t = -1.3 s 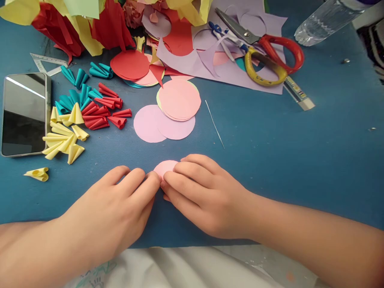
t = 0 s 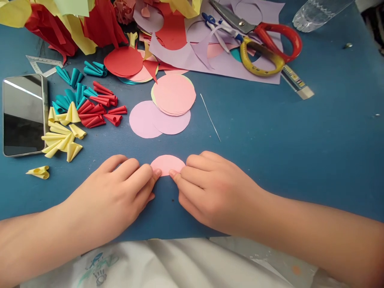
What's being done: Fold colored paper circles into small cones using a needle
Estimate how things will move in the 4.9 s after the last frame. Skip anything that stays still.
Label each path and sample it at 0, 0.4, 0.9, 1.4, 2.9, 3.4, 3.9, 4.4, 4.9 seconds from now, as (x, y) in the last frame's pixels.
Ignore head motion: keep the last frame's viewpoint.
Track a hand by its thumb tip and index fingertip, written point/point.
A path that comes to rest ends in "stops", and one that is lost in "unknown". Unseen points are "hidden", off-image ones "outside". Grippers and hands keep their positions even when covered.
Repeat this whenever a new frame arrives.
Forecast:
pink paper circle: (167, 166) (166, 166) (164, 168) (162, 168) (156, 173) (157, 176) (157, 174) (158, 172) (157, 170)
left hand: (149, 184)/(147, 183) (148, 188)/(149, 179) (144, 170)/(152, 164) (149, 173)/(155, 166) (149, 178)/(154, 183) (164, 183)/(154, 198) (161, 167)/(145, 187) (176, 174)/(152, 161) (168, 169)/(153, 158)
right hand: (179, 178)/(191, 200) (187, 164)/(195, 186) (170, 167)/(168, 156) (172, 168)/(166, 159) (153, 186)/(174, 179) (146, 207)/(164, 159) (150, 184)/(166, 166) (148, 186)/(166, 154) (150, 183)/(170, 150)

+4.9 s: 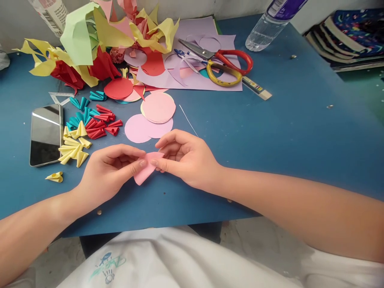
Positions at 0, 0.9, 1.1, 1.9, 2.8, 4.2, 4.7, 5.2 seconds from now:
left hand: (156, 165)/(145, 158) (157, 161)/(149, 158) (157, 163)/(149, 162) (153, 163)/(148, 159) (149, 158)/(144, 154) (146, 164)/(146, 167) (144, 163)/(142, 170) (139, 163)/(147, 166)
right hand: (139, 173)/(158, 151) (141, 176)/(156, 152) (141, 175)/(155, 153) (149, 172)/(155, 147) (154, 155)/(159, 146) (154, 161)/(157, 166) (149, 195)/(151, 164) (149, 176)/(148, 172)

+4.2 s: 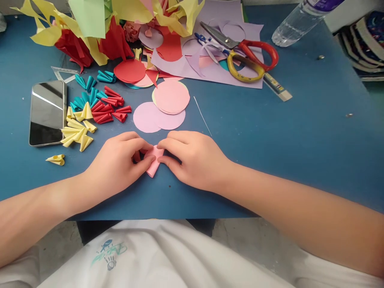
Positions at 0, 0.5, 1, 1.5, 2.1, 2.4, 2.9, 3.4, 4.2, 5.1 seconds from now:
pink paper circle: (154, 160) (153, 163) (155, 149) (156, 148) (153, 149) (151, 150) (150, 150) (152, 151) (154, 144) (154, 147)
left hand: (152, 154)/(150, 158) (150, 154)/(147, 160) (146, 152)/(152, 156) (150, 151)/(157, 137) (148, 142)/(151, 143) (146, 143)/(152, 145) (144, 143)/(152, 144) (144, 144)/(153, 146) (152, 144)/(152, 140) (149, 148)/(149, 146)
right hand: (160, 152)/(162, 157) (151, 186)/(156, 156) (154, 167)/(153, 162) (166, 141)/(162, 146) (163, 145)/(165, 150) (164, 146)/(158, 152) (159, 160)/(158, 162) (164, 144)/(165, 145) (167, 148)/(159, 153) (167, 152)/(162, 157)

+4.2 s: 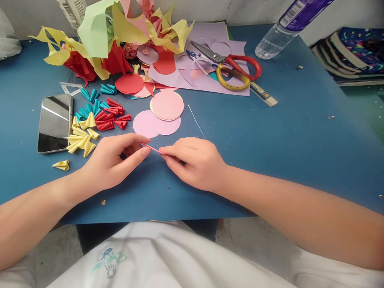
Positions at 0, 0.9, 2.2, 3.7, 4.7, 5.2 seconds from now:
pink paper circle: (153, 149) (153, 151) (149, 149) (132, 129) (134, 121) (135, 127)
left hand: (151, 148)/(151, 145) (149, 152)/(149, 151) (145, 155)/(148, 144) (134, 129)/(132, 128) (134, 133)/(124, 118) (145, 139)/(143, 135)
right hand: (165, 152)/(158, 157) (165, 155)/(161, 161) (163, 153)/(151, 142) (138, 136)/(147, 121) (131, 136)/(141, 138) (132, 124)/(147, 135)

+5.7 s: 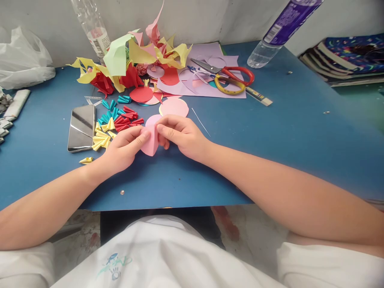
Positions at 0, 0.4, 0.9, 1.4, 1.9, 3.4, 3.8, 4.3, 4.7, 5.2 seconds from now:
pink paper circle: (151, 136) (152, 144) (149, 138) (152, 128) (151, 125) (139, 135) (139, 136) (145, 133) (147, 136) (149, 137)
left hand: (161, 131)/(153, 145) (167, 137)/(152, 146) (155, 132)/(147, 138) (154, 126)/(144, 134) (153, 123)/(143, 133) (157, 141)/(145, 125) (161, 141)/(145, 130) (158, 143)/(145, 127) (160, 145)/(148, 132) (157, 145)/(151, 132)
right hand: (148, 132)/(156, 134) (144, 141)/(156, 138) (145, 134)/(158, 134) (144, 135)/(161, 137) (146, 127)/(157, 131) (149, 141)/(153, 147) (149, 142)/(159, 148) (148, 150)/(166, 150) (148, 152)/(150, 137) (146, 155)/(147, 143)

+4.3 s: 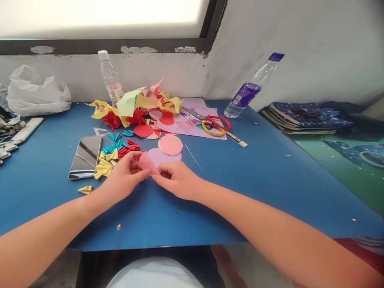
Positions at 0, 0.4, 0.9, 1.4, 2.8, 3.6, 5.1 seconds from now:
pink paper circle: (148, 164) (150, 167) (151, 168) (151, 167) (154, 164) (156, 168) (157, 167)
left hand: (159, 175)/(147, 158) (161, 177)/(150, 163) (158, 177)/(153, 163) (157, 174)/(153, 158) (157, 170)/(153, 155) (159, 172)/(153, 162) (165, 171)/(152, 168)
right hand: (150, 180)/(166, 182) (150, 183)/(152, 168) (148, 186)/(149, 173) (148, 187)/(151, 176) (149, 172)/(158, 161) (145, 183)/(152, 166) (147, 173)/(155, 163)

